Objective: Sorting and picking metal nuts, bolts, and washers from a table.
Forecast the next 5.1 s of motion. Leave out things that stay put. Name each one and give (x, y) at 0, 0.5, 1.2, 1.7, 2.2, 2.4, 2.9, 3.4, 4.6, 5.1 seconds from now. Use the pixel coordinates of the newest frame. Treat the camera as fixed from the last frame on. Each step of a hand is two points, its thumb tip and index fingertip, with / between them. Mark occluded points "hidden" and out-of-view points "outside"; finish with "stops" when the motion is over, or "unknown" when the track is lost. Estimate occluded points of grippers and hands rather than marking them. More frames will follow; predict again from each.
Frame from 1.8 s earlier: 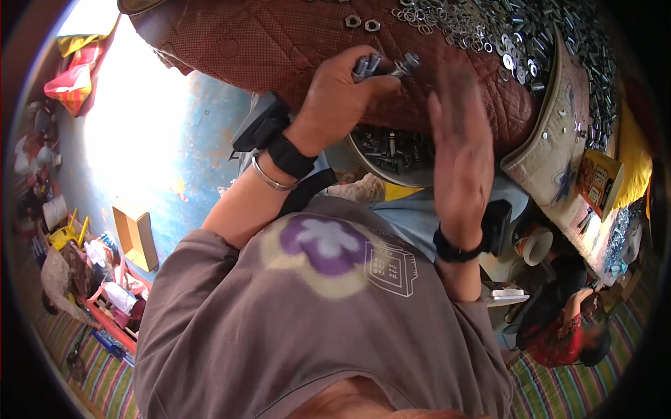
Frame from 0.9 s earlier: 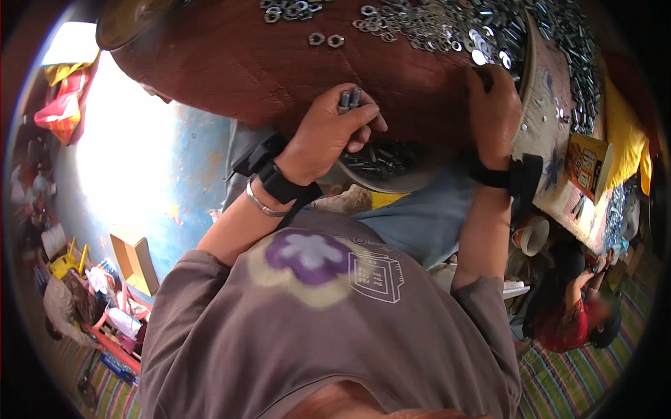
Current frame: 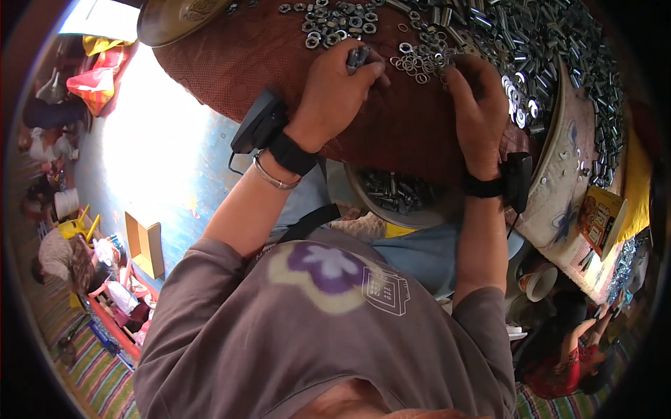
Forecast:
bunch of steel anchor bolts: (358, 58) (382, 67) (379, 69) (378, 67) (378, 66) (381, 68) (395, 98) (382, 108) (369, 100) (368, 98)
flat steel washer: (448, 63) (438, 67) (432, 68) (428, 69) (428, 68) (428, 69) (413, 93) (410, 106) (398, 100) (398, 99)
left hand: (381, 68)/(380, 64) (404, 77)/(399, 73) (403, 73)/(395, 75) (402, 72)/(395, 75) (400, 72)/(395, 73) (402, 77)/(398, 71) (400, 104)/(410, 78) (405, 119)/(402, 102) (401, 111)/(395, 101) (399, 110)/(394, 100)
right hand: (449, 71)/(458, 60) (434, 79)/(448, 63) (433, 82)/(447, 67) (431, 84)/(443, 67) (430, 83)/(442, 68) (433, 84)/(443, 68) (418, 105)/(418, 83) (423, 104)/(422, 95) (439, 90)/(443, 77) (435, 81)/(438, 71)

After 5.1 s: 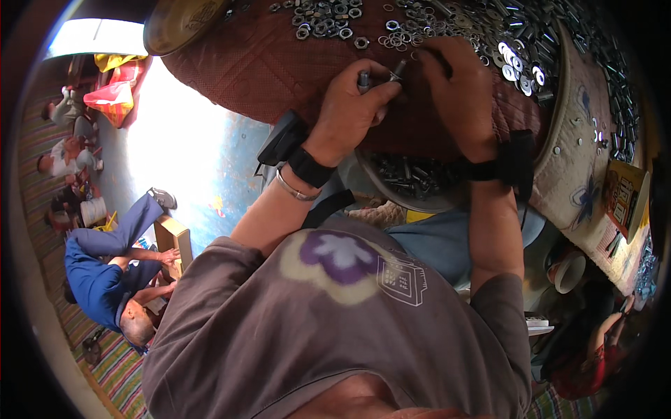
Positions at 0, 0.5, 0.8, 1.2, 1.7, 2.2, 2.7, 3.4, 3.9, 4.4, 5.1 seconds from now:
bunch of steel anchor bolts: (364, 81) (364, 80) (365, 79) (365, 84) (331, 87) (345, 97) (369, 115) (390, 129) (389, 130) (389, 126) (395, 128)
steel anchor bolt: (396, 72) (398, 72) (398, 73) (396, 82) (362, 77) (379, 91) (394, 116) (419, 135) (417, 135) (398, 170) hidden
steel hex nut: (361, 43) (361, 43) (361, 43) (361, 43) (366, 45) (384, 79) (394, 116) (430, 129) (422, 133) hidden hidden
flat steel washer: (394, 78) (396, 77) (397, 77) (395, 85) (360, 79) (377, 94) (394, 116) (419, 136) (417, 135) hidden hidden
thin spring washer: (414, 56) (414, 56) (414, 55) (401, 74) (361, 77) (378, 92) (396, 117) (420, 135) hidden hidden hidden
left hand: (396, 88)/(390, 80) (399, 86)/(392, 78) (399, 87)/(395, 79) (395, 93)/(393, 86) (362, 91)/(361, 85) (374, 106)/(373, 101) (386, 130)/(384, 119) (407, 146)/(407, 134) (409, 144)/(406, 136) (394, 132)/(405, 136) (401, 138)/(398, 141)
right hand: (427, 55)/(428, 45) (426, 62)/(425, 47) (426, 59)/(429, 47) (405, 81)/(406, 72) (373, 54)/(373, 39) (390, 83)/(390, 78) (398, 115)/(402, 108) (453, 104)/(434, 79) (446, 140)/(457, 114) (494, 74)/(500, 67) (504, 83)/(510, 74)

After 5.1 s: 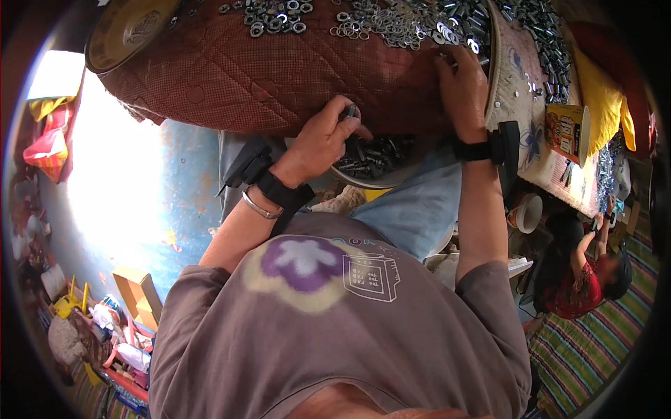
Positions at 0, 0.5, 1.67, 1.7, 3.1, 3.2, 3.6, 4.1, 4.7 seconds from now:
bunch of steel anchor bolts: (349, 112) (357, 110) (365, 108) (365, 108) (337, 87) (337, 85) (348, 90) (358, 109) (367, 117)
steel hex nut: hidden hidden hidden hidden (346, 30) (344, 31) (354, 79) (360, 108) (377, 110)
left hand: (357, 121)/(354, 124) (360, 121)/(365, 118) (362, 120)/(364, 115) (362, 120)/(364, 115) (337, 101)/(337, 99) (336, 102)/(336, 99) (347, 107)/(344, 101) (355, 123)/(350, 115) (360, 128)/(355, 119)
right hand: (443, 56)/(446, 48) (429, 65)/(436, 55) (415, 49)/(428, 48) (414, 49)/(429, 48) (347, 20)/(353, 10) (347, 20)/(353, 9) (355, 83)/(354, 78) (361, 108)/(365, 102) (380, 97)/(376, 86)

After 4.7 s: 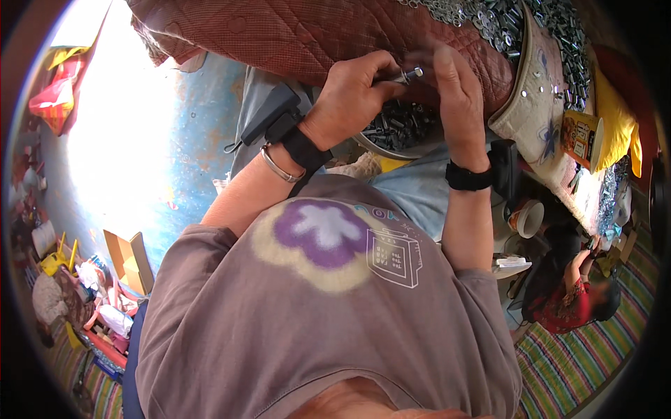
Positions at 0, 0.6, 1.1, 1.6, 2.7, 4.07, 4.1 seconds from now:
left hand: (398, 86)/(396, 77) (396, 92)/(393, 86) (379, 40)/(377, 13) (395, 11)/outside outside outside outside
right hand: (425, 58)/(419, 51) (448, 81)/(444, 58) (438, 61)/(436, 48) (448, 1)/outside outside (433, 8)/(434, 0) (433, 9)/outside

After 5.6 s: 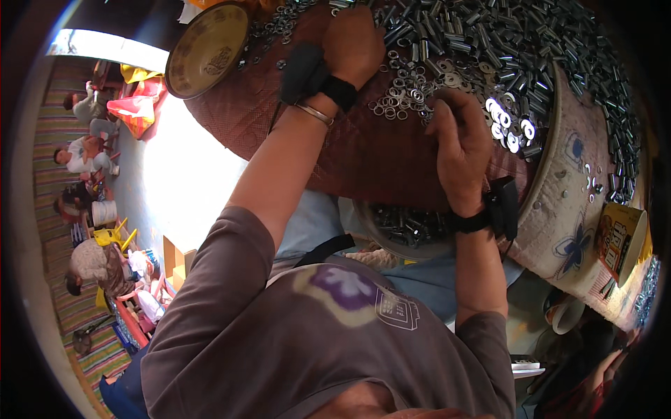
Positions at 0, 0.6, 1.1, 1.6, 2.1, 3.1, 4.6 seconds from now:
handful of steel bolts with sleeves: hidden (394, 43) (424, 58) (415, 47) (421, 75) (392, 31) (366, 68)
left hand: (380, 27)/(365, 20) (386, 51)/(376, 38) (426, 71)/(431, 55) (422, 57)/(419, 55) (425, 73)/(426, 77) (401, 38)/(401, 39) (390, 77)/(386, 70)
right hand: (438, 105)/(437, 95) (441, 103)/(441, 92) (450, 103)/(449, 96) (463, 99)/(462, 95) (445, 104)/(453, 99) (442, 103)/(444, 88) (431, 112)/(437, 101)

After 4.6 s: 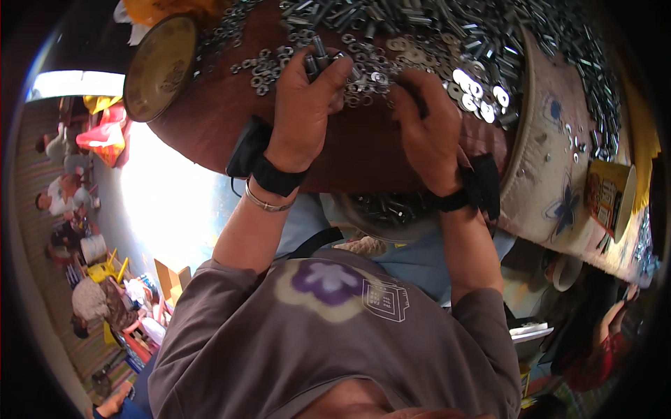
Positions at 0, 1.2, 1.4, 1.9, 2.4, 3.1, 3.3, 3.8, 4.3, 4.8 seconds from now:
handful of steel bolts with sleeves: (320, 59) (253, 65) (252, 66) (228, 66) (233, 88) (281, 127) (278, 125) (279, 127) (292, 132) (295, 130)
long steel bolt: hidden hidden hidden (280, 74) (275, 102) (299, 139) hidden hidden hidden hidden
left hand: (346, 64)/(342, 57) (266, 63)/(267, 61) (264, 63)/(267, 59) (234, 64)/(246, 66) (244, 82)/(248, 89) (290, 127)/(300, 128) (290, 126)/(296, 126) (298, 138)/(301, 133) (308, 144)/(309, 135) (305, 136)/(309, 132)
right hand: (396, 94)/(400, 81) (323, 27)/(335, 21) (332, 21)/(340, 18) (300, 87)/(303, 78) (293, 121)/(293, 112) (305, 148)/(315, 139) (334, 109)/(340, 95) (333, 96)/(334, 79) (361, 104)/(363, 85) (348, 114)/(353, 98)

